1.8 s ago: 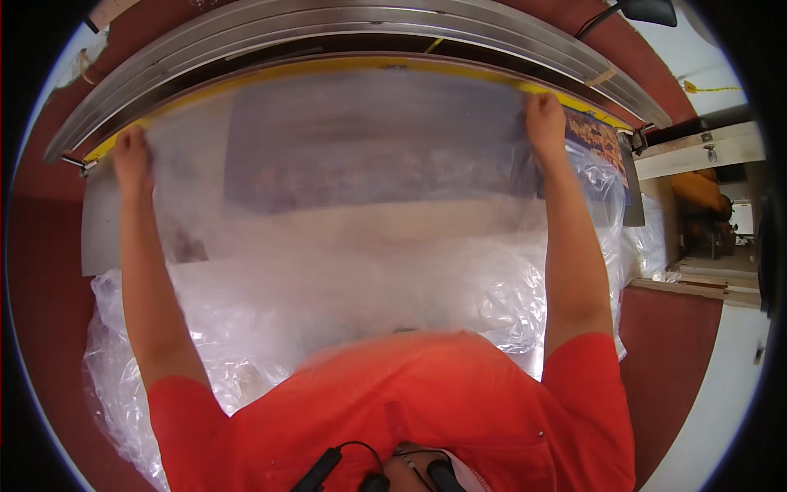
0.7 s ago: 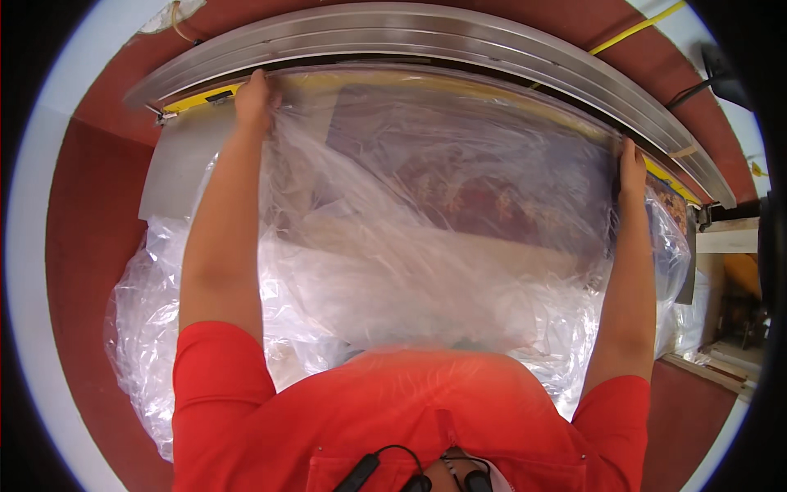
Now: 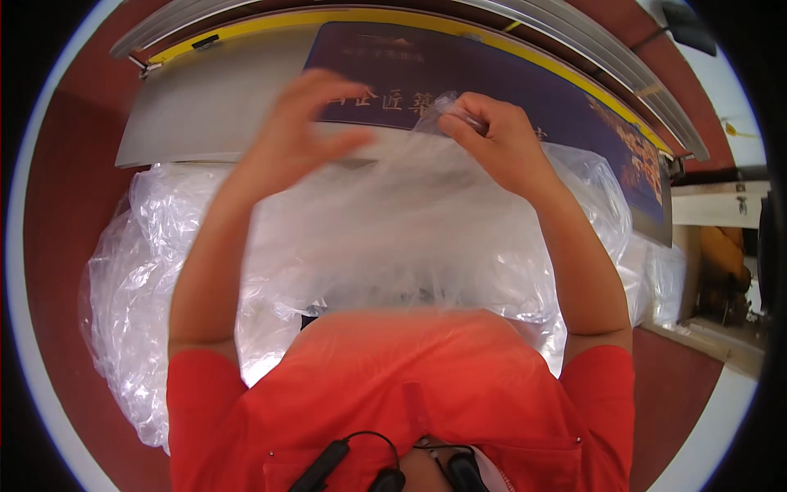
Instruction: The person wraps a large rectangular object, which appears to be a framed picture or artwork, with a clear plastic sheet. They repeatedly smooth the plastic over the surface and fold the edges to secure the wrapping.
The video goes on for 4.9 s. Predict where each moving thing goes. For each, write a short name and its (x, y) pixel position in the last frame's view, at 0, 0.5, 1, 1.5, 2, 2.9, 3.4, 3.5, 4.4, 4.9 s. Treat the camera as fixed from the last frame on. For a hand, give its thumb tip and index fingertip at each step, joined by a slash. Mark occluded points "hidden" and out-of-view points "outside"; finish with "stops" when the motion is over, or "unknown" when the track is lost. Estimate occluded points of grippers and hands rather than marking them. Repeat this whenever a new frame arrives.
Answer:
large clear plastic sheet: (400, 221) (416, 256) (338, 254) (452, 196) (392, 177) (280, 189) (387, 202) (405, 197) (421, 183) (420, 151)
left hand: (361, 125)/(360, 97) (392, 127)/(408, 121) (53, 107)/(59, 104) (229, 59)/(217, 62) (165, 121)/(160, 118) (176, 98)/(174, 103) (179, 87)/(173, 92) (173, 89)/(167, 93) (126, 129)/(127, 120) (126, 101)/(127, 105)
right hand: (448, 124)/(469, 132) (451, 185)/(431, 159) (565, 258)/(563, 262) (619, 199)/(626, 164) (655, 192)/(664, 184) (489, 74)/(416, 31) (693, 287)/(690, 277) (737, 292)/(732, 285) (570, 121)/(578, 107) (606, 116)/(601, 118)

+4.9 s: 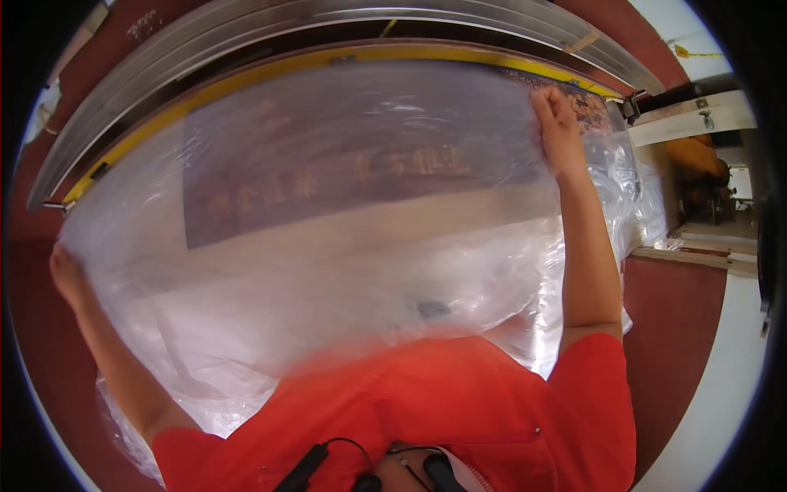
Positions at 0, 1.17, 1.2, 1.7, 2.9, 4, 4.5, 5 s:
large clear plastic sheet: (332, 221) (343, 203) (342, 204) (341, 235) (283, 271) (282, 272) (313, 207) (300, 222)
left hand: (60, 245)/(63, 244) (93, 152)/(102, 156) (86, 158)/(94, 162) (182, 97)/(177, 102) (102, 254)/(100, 264) (89, 299)/(94, 298) (119, 127)/(118, 142) (112, 144)/(124, 145)
right hand: (541, 99)/(536, 103) (528, 58)/(533, 67) (518, 55)/(526, 64) (428, 85)/(432, 91) (435, 141)/(444, 92) (450, 68)/(466, 67) (521, 48)/(522, 62) (543, 62)/(530, 67)

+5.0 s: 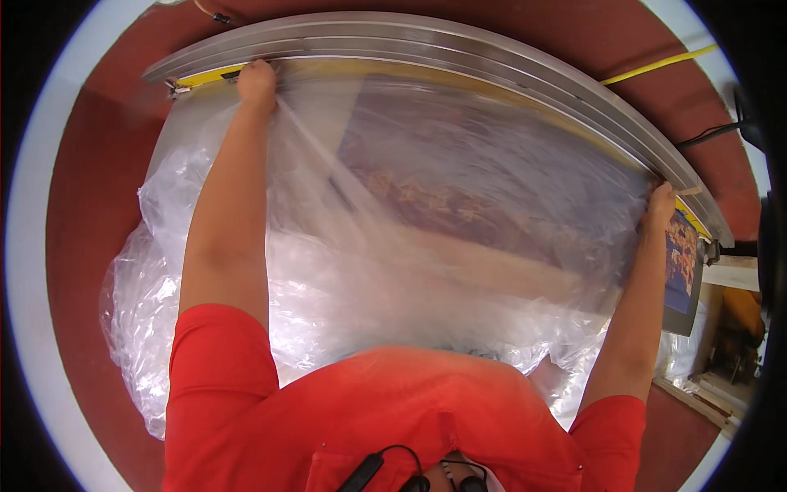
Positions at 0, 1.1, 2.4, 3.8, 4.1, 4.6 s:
large clear plastic sheet: (424, 228) (418, 250) hidden hidden hidden hidden
large clear plastic sheet: hidden hidden (597, 363) (564, 371) (562, 297) (500, 267)
left hand: (260, 58)/(269, 65) (311, 294)/(305, 270) (521, 157)/(530, 134) (312, 345)/(316, 339) (161, 185)/(167, 169) (98, 157)/(103, 139)
right hand: (667, 182)/(655, 181) (670, 313)/(667, 303) (581, 351)/(584, 349) (681, 395)/(682, 394) (662, 259)/(674, 245) (664, 256)/(679, 242)

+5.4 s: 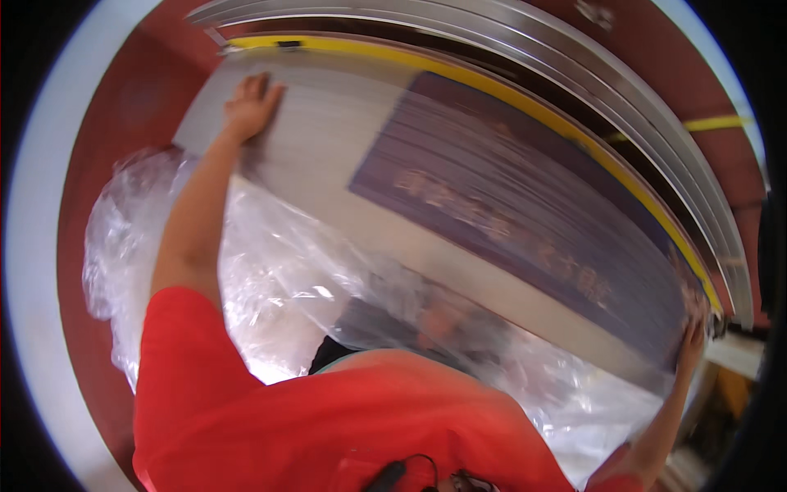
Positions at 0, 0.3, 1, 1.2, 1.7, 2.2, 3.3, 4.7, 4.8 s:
large clear plastic sheet: (424, 252) (539, 297) (518, 321) (513, 294) (503, 249) (539, 410) (352, 238) (482, 290) (500, 301)
left hand: (277, 91)/(265, 75) (259, 89)/(259, 73) (410, 183)/(437, 150) (404, 154)/(426, 123) (384, 95)/(388, 72) outside/(575, 471) (234, 123)/(226, 104) (233, 86)/(227, 84) (231, 87)/(224, 84)
right hand: (692, 327)/(700, 318) (687, 322)/(702, 314) outside outside (479, 489)/(479, 489) (586, 489)/(587, 486) (595, 234)/(605, 244) (670, 441)/(671, 437) (690, 452)/(692, 447)

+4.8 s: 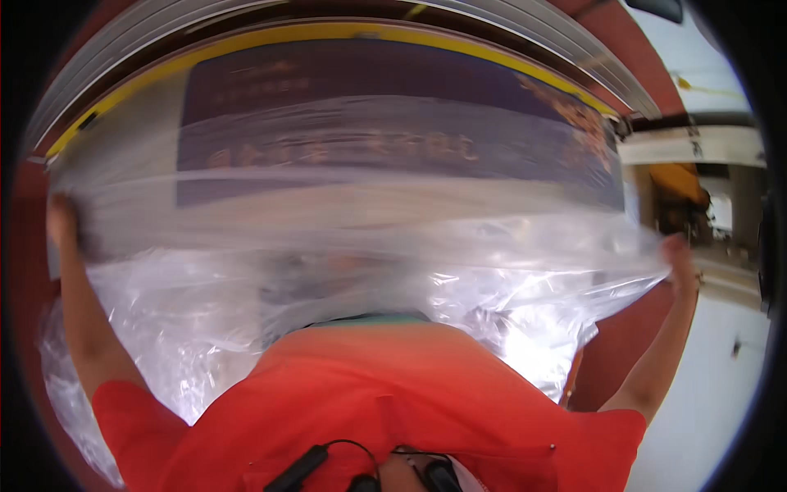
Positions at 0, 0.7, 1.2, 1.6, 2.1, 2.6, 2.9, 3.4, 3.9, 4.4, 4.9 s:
large clear plastic sheet: (363, 221) (370, 229) (357, 224) (366, 218) (358, 173) (340, 187) (350, 176) (379, 197) (416, 220) (411, 254) (369, 224)
left hand: (63, 196)/(58, 197) (57, 197)/(55, 203) (40, 233)/(41, 225) (34, 253)/(29, 247) (79, 113)/(73, 129) (76, 135)/(71, 140) (75, 113)/(80, 115) (160, 61)/(159, 62) (247, 112)/(231, 121) (38, 231)/(33, 236) (58, 195)/(56, 191)
right hand: (665, 247)/(664, 242) (524, 140)/(542, 111) (516, 121)/(523, 111) (541, 109)/(541, 115) (554, 74)/(555, 86) (570, 90)/(562, 92) (549, 80)/(549, 86) (485, 85)/(485, 90) (459, 124)/(466, 120) (627, 233)/(632, 222) (595, 168)/(604, 155)

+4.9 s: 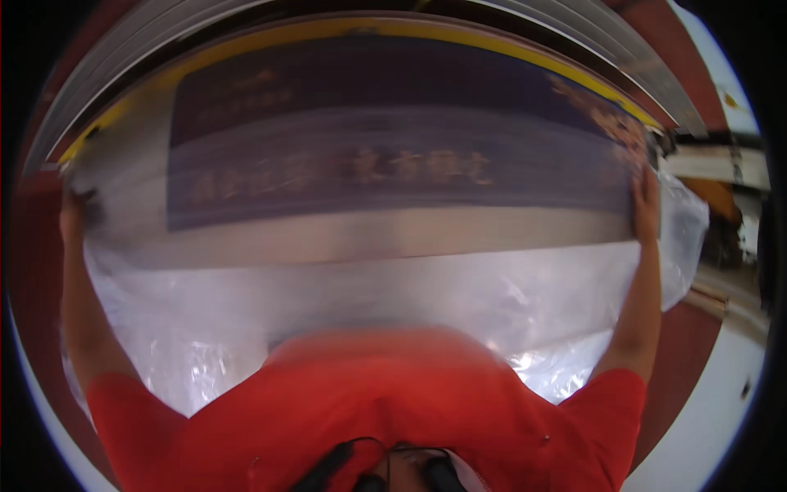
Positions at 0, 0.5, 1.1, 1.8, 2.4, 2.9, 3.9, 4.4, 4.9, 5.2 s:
large clear plastic sheet: (369, 240) (253, 266) (223, 229) (295, 281) (379, 235) (386, 242) (359, 178) (363, 178) (384, 204) (421, 218)
left hand: (76, 195)/(74, 190) (82, 185)/(79, 188) (81, 186)/(82, 189) (88, 168)/(85, 170) (78, 191)/(77, 196) (48, 242)/(53, 233) (81, 131)/(88, 131) (75, 128)/(81, 131) (234, 42)/(235, 48) (504, 69)/(485, 74)
right hand: (637, 181)/(648, 167) (622, 117)/(642, 106) (172, 344)/(152, 300) (695, 299)/(696, 291) (599, 181)/(615, 154) (589, 138)/(597, 137) (623, 92)/(620, 96) (596, 76)/(591, 82) (518, 88)/(515, 89) (511, 87)/(512, 89)

